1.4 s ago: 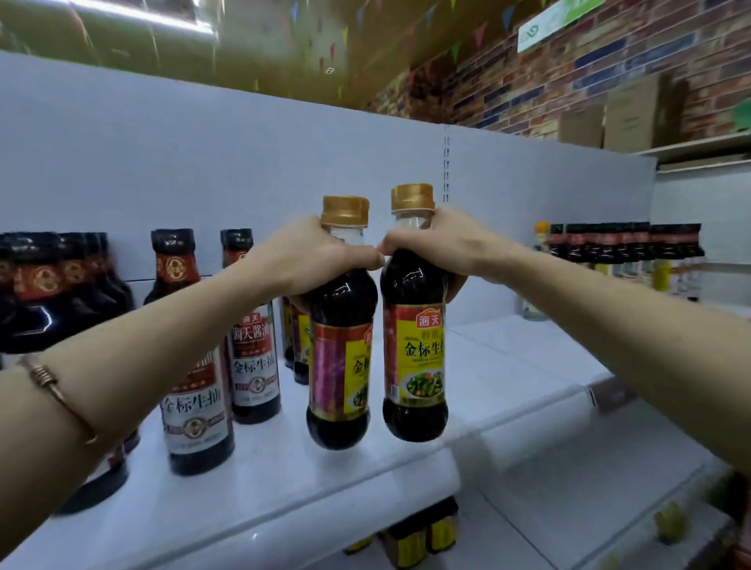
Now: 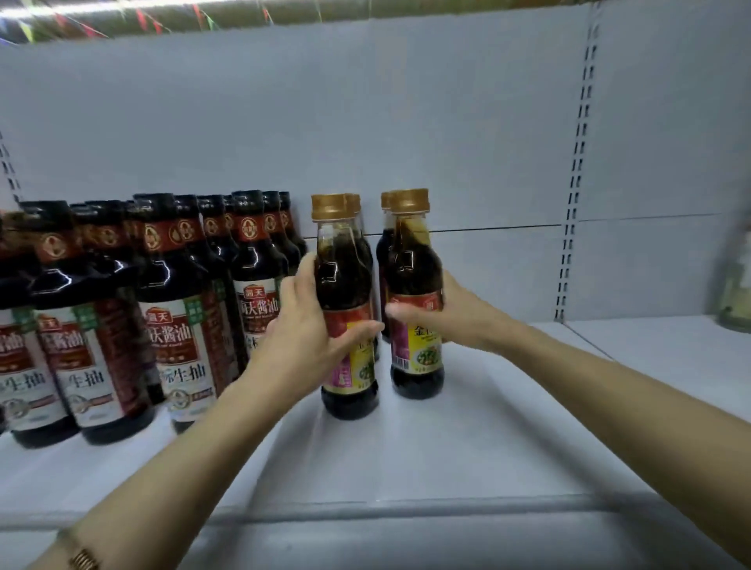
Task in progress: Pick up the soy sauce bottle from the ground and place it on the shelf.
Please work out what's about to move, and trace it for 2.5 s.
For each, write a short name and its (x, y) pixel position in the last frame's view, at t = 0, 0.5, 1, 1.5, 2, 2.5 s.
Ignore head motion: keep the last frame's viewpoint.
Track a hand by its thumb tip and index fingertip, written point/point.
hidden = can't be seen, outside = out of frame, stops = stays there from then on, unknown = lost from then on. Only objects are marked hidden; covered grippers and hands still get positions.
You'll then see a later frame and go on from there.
gold-capped soy sauce bottle with yellow label: (414, 299) (409, 295) (404, 292) (400, 286) stops
left hand: (384, 320)/(320, 245) (360, 348)/(330, 297) (365, 374)/(343, 327) (361, 366)/(345, 317) (356, 363)/(346, 311) (356, 366)/(342, 326)
right hand: (383, 312)/(396, 280) (389, 359)/(402, 322) (387, 358)/(413, 317) (381, 346)/(412, 313) (384, 340)/(412, 309) (387, 341)/(413, 328)

